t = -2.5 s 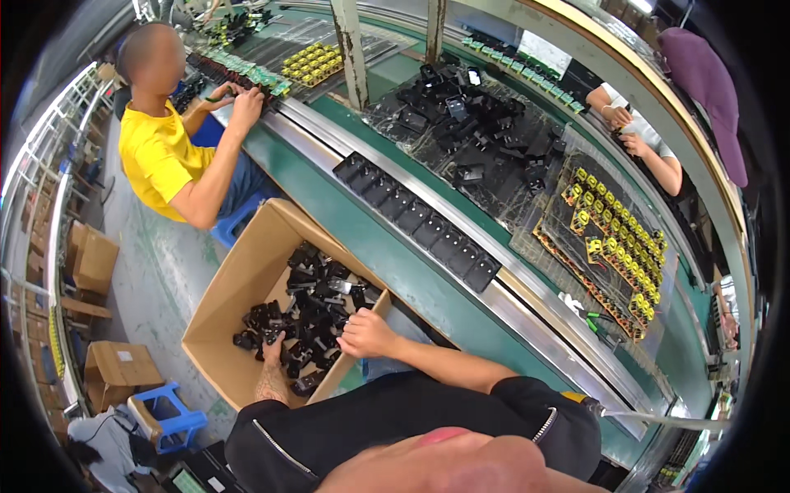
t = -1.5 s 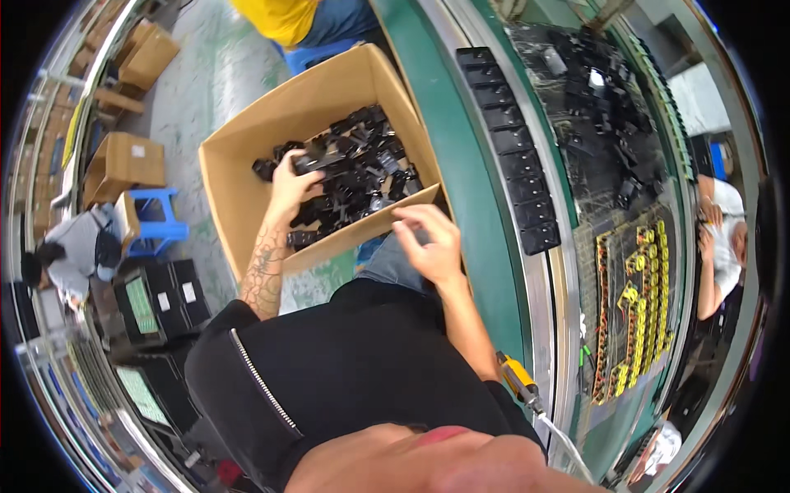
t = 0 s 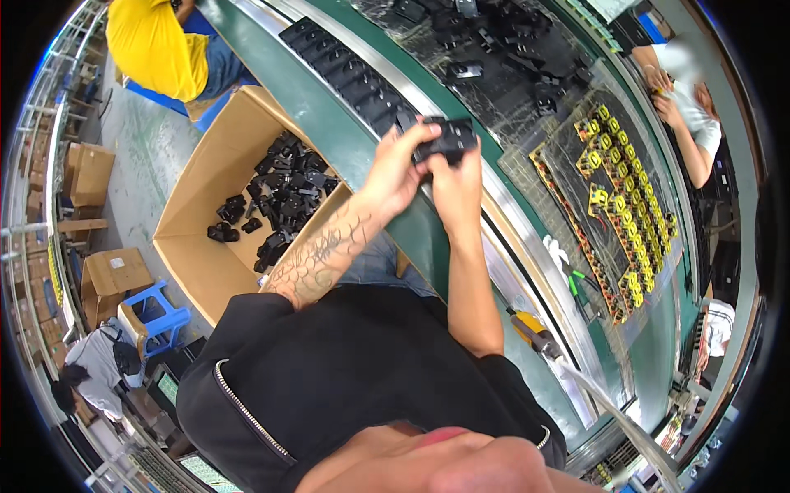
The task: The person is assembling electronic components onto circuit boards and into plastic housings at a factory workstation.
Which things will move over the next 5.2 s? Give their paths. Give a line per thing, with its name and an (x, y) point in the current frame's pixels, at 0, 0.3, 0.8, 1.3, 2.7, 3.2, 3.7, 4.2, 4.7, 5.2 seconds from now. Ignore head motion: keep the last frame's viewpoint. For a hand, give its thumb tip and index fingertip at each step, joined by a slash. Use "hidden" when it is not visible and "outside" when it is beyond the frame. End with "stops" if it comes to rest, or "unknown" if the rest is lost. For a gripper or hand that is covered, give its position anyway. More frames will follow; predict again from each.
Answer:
group of four black plastic housings: (442, 141) (412, 105) (468, 182) (431, 162) (448, 173) (469, 183) (469, 183) (403, 125) (379, 105) (379, 105)
black plastic housing: hidden hidden hidden hidden hidden hidden hidden (253, 176) (429, 199) (431, 158)
black plastic housing: hidden hidden hidden hidden hidden hidden hidden hidden (434, 237) (488, 211)
left hand: (431, 131)/(428, 120) (402, 100)/(397, 88) (451, 174)/(441, 141) (419, 151)/(413, 117) (399, 146)/(394, 131) (264, 222)/(258, 225) (296, 207)/(279, 199) (268, 188)/(256, 174) (406, 249)/(415, 219) (406, 170)/(404, 159)
right hand: (435, 159)/(445, 136) (410, 123)/(419, 103) (519, 218)/(531, 198) (479, 214)/(487, 198) (483, 199)/(490, 186) (528, 209)/(523, 203) (525, 212)/(520, 206) (439, 174)/(445, 156) (432, 256)/(437, 245) (460, 236)/(468, 222)

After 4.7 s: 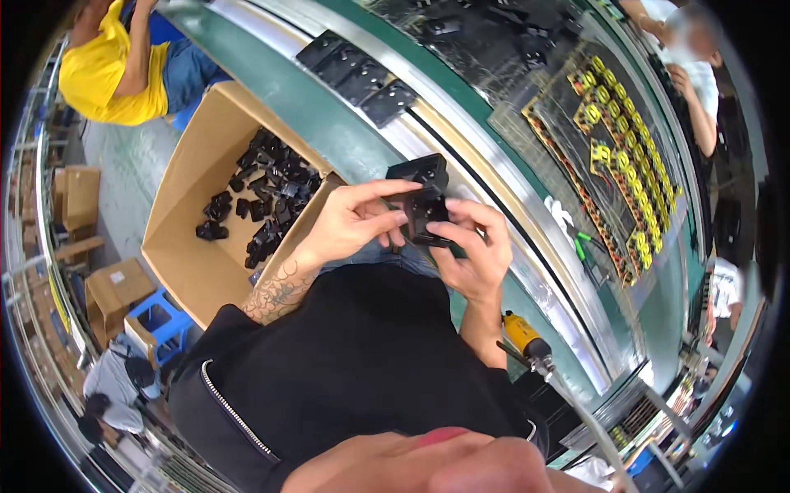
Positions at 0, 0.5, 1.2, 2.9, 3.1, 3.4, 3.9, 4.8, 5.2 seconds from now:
group of four black plastic housings: (355, 76) (355, 76) (355, 76) (333, 49) (332, 52) (281, 37) (289, 31) stops
black plastic housing: (417, 174) (399, 126) (439, 137) (386, 87) (383, 89) (320, 59) (326, 55) stops
black plastic housing: (427, 217) (469, 178) (470, 174) (409, 104) (405, 106) (343, 72) stops
black plastic housing: hidden hidden hidden hidden hidden (242, 222) (403, 198) (438, 154) (441, 148)
black plastic housing: hidden hidden hidden hidden hidden hidden hidden (342, 188) (436, 207)
black plastic housing: hidden hidden hidden hidden hidden hidden hidden (350, 234) (373, 259)
left hand: (400, 229)/(407, 195) (392, 142)/(388, 132) (431, 166)/(436, 156) (278, 205)/(274, 211) (268, 209)/(270, 213) (225, 208)/(231, 203) (399, 213)/(409, 191) (342, 199)/(359, 171) (395, 230)/(415, 197)
right hand: (429, 234)/(433, 222) (458, 209)/(466, 193) (462, 203)/(467, 190) (417, 135)/(415, 129) (414, 129)/(415, 116) (371, 123)/(368, 99) (419, 213)/(421, 192) (431, 179)/(429, 158) (453, 217)/(456, 199)

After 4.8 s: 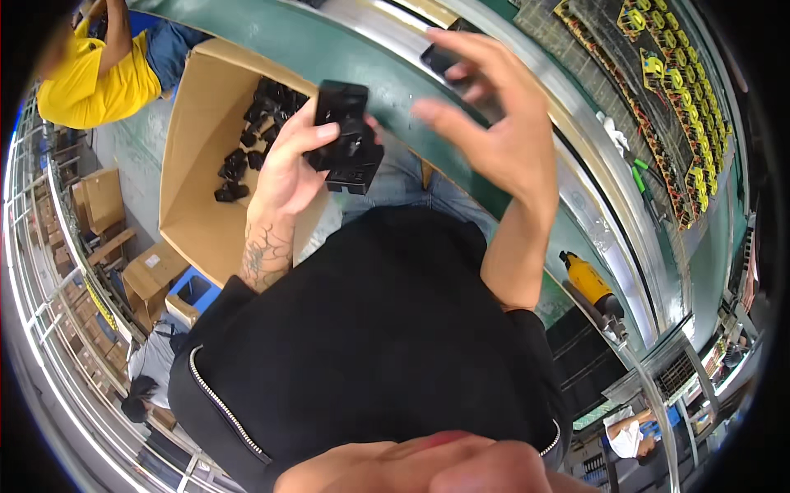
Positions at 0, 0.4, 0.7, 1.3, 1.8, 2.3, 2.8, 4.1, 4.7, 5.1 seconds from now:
black plastic housing: (452, 59) (455, 52) (455, 52) (455, 52) (455, 52) (455, 52) (455, 52) (455, 52) (455, 52) outside
black plastic housing: (339, 117) (459, 124) (520, 99) (504, 89) (492, 84) (496, 80) (496, 80) (496, 80) (496, 80) (403, 8)
black plastic housing: hidden (397, 162) (373, 127) (381, 87) (381, 97) (452, 112) (315, 81) (396, 20) (396, 20) outside
black plastic housing: (354, 170) (385, 197) (362, 171) (363, 147) (372, 152) (443, 170) (425, 181) (541, 181) (545, 113) (444, 28)
left hand: (336, 129)/(356, 93) (408, 157)/(431, 114) (366, 112)/(394, 91) (355, 91)/(377, 70) (353, 97)/(380, 91) (414, 116)/(430, 86) (301, 83)/(307, 61) (286, 110)/(277, 92) (296, 199)/(281, 209) (303, 194)/(281, 213)
right hand: (445, 87)/(438, 60) (482, 135)/(482, 111) (546, 116)/(548, 94) (517, 97)/(543, 65) (521, 90)/(543, 73) (448, 141)/(476, 97) (410, 205)/(416, 177) (517, 165)/(539, 142) (575, 99)/(588, 99) (446, 15)/(463, 3)

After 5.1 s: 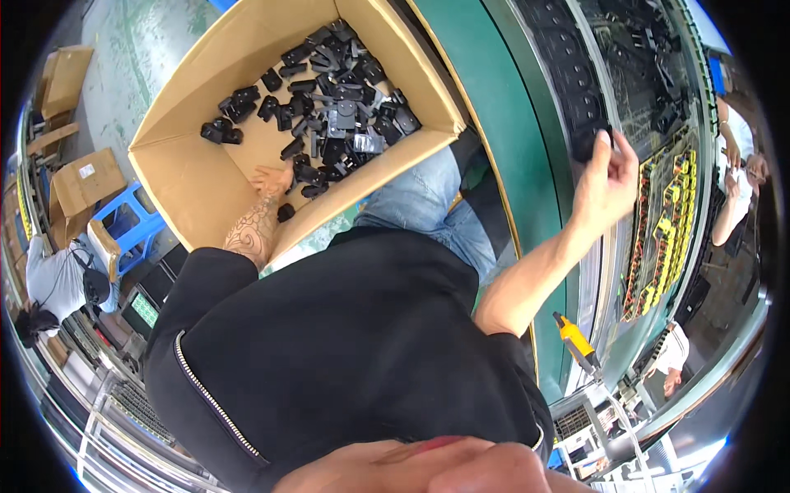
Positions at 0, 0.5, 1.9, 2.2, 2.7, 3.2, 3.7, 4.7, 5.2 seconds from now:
black plastic housing: (574, 76) outside hidden hidden hidden hidden hidden hidden hidden
black plastic housing: (584, 108) outside hidden hidden hidden hidden hidden hidden hidden
black plastic housing: (563, 47) outside hidden hidden hidden hidden hidden hidden hidden
black plastic housing: (591, 141) outside hidden hidden hidden hidden hidden hidden hidden
black plastic housing: hidden hidden (518, 187) (604, 180) (602, 179) (589, 157) (594, 170) stops
black plastic housing: hidden hidden hidden hidden hidden hidden hidden (598, 230) (604, 209)
black plastic housing: hidden hidden hidden hidden hidden hidden hidden (509, 228) (553, 223)
black plastic housing: hidden hidden hidden hidden hidden hidden hidden (497, 201) (538, 195)
left hand: (284, 161)/(250, 172) (286, 159)/(255, 170) (398, 113)/(414, 100) (309, 153)/(293, 137) (351, 121)/(342, 129) (337, 95)/(329, 107) (330, 98)/(327, 104) (506, 236)/(528, 208) (554, 201)/(561, 189)
right hand: (599, 133)/(607, 128) (557, 90)/(564, 75) (533, 182)/(541, 167) (603, 190)/(613, 174) (601, 177)/(610, 171) (598, 165)/(604, 170) (596, 172)/(604, 174) (583, 244)/(601, 231) (563, 240)/(578, 233)

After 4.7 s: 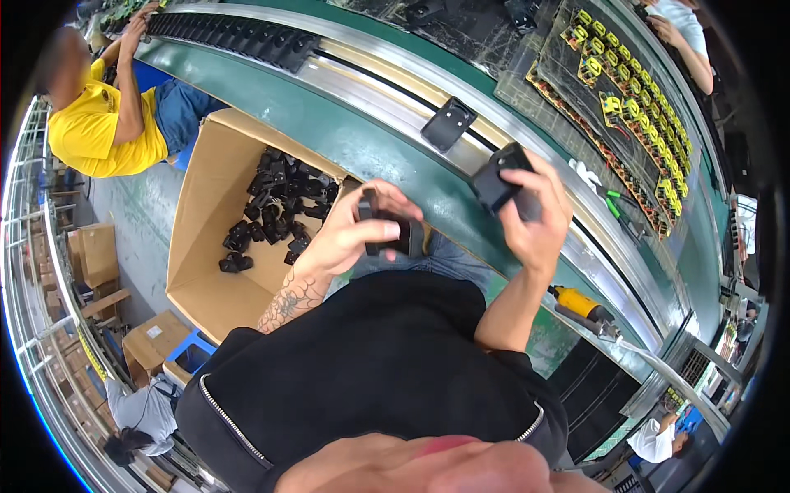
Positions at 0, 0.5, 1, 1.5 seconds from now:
black plastic housing: (502, 177) (493, 153) stops
black plastic housing: (397, 234) (422, 205) (520, 197) (522, 195)
black plastic housing: (369, 219) (381, 195) (384, 82) (393, 101)
left hand: (396, 242)/(412, 208) (400, 189)/(413, 173) (410, 80)/(404, 71) (404, 101)/(418, 75)
right hand: (501, 201)/(502, 176) (460, 212)/(457, 197) (523, 216)/(531, 207) (530, 182)/(533, 169)

